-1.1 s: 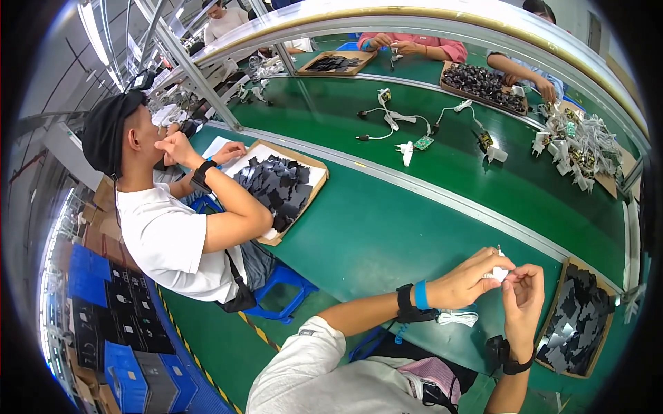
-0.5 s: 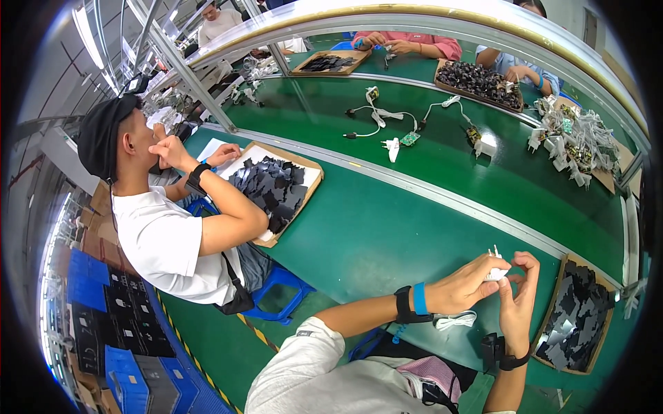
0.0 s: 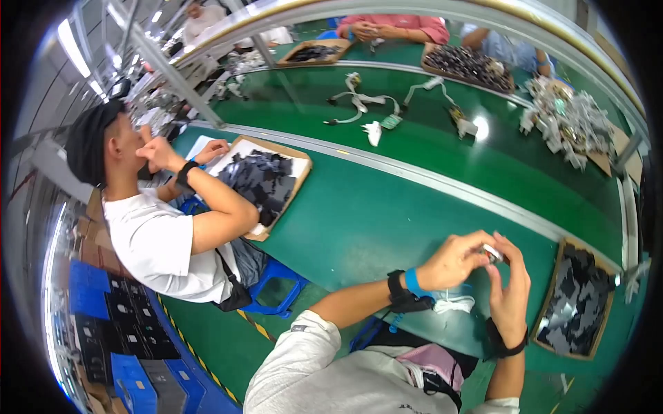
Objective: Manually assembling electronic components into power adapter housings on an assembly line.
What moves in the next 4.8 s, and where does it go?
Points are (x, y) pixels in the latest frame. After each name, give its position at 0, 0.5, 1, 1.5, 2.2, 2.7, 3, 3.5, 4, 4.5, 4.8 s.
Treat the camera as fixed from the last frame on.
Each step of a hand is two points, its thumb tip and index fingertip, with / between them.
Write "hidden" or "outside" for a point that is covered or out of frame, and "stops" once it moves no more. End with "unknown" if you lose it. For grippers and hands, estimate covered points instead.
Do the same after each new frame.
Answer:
white power adapter with circuit board and cable: (491, 254) (507, 251) (510, 256) (512, 283) (528, 127) stops
white power adapter with circuit board and cable: (466, 127) (466, 127) (466, 127) (466, 127) (446, 123) (484, 152) (504, 309) (512, 302) (502, 244) (498, 249) (499, 250)
left hand: (486, 260)/(496, 246) (494, 258)/(499, 237) (495, 262)/(501, 242) (501, 276)/(508, 265) (451, 129)/(445, 111) (485, 154)/(483, 138) (493, 307)/(517, 285) (496, 305)/(513, 290) (500, 242)/(507, 229) (498, 248)/(506, 235) (499, 250)/(508, 236)
right hand: (493, 266)/(497, 244) (501, 262)/(509, 252) (505, 267)/(510, 253) (524, 289)/(530, 273) (548, 322)/(551, 313) (535, 315)/(538, 303) (508, 302)/(517, 277) (532, 301)/(535, 284) (568, 306)/(576, 290) (561, 310)/(566, 297) (564, 310)/(569, 294)

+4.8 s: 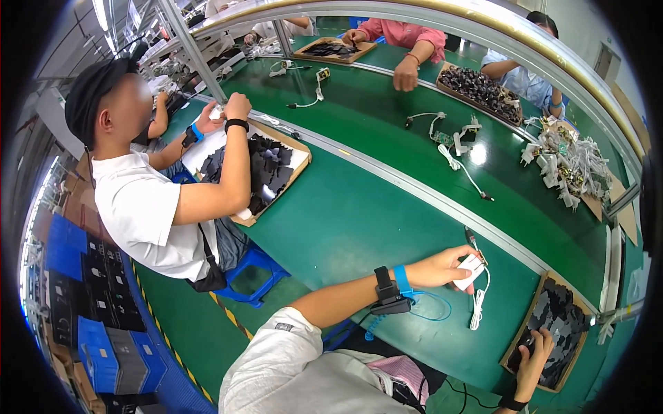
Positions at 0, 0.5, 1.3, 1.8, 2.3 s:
black insulating sheet: hidden hidden hidden (491, 288) (477, 275)
left hand: (469, 274)/(481, 261) (470, 277)/(482, 264) (471, 278)/(484, 265) (469, 288)/(484, 263) (469, 279)/(477, 251)
right hand: (528, 350)/(536, 335) (531, 353)/(539, 337) (564, 335)/(563, 332) (507, 292)/(507, 284) (476, 294)/(482, 279)

